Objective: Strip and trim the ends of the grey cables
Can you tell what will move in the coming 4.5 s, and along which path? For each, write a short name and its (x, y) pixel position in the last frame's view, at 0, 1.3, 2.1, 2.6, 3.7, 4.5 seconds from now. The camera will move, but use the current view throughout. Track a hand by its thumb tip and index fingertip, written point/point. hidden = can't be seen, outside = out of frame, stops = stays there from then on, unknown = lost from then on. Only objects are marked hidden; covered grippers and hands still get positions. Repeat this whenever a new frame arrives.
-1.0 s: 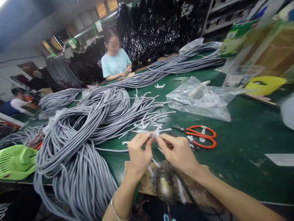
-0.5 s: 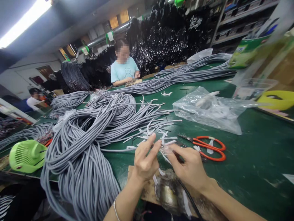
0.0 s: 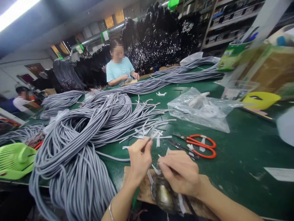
grey cable with stripped end: (150, 139) (153, 144) (152, 150) (158, 146) (152, 143) (151, 139)
left hand: (149, 141)/(155, 140) (155, 139)/(158, 146) (150, 136)/(151, 144) (158, 148)/(148, 140) (154, 142)/(149, 141) (150, 139)/(142, 141)
right hand: (164, 156)/(160, 162) (170, 138)/(164, 142) (156, 146)/(156, 154) (166, 142)/(162, 145) (154, 145)/(151, 148) (166, 142)/(164, 144)

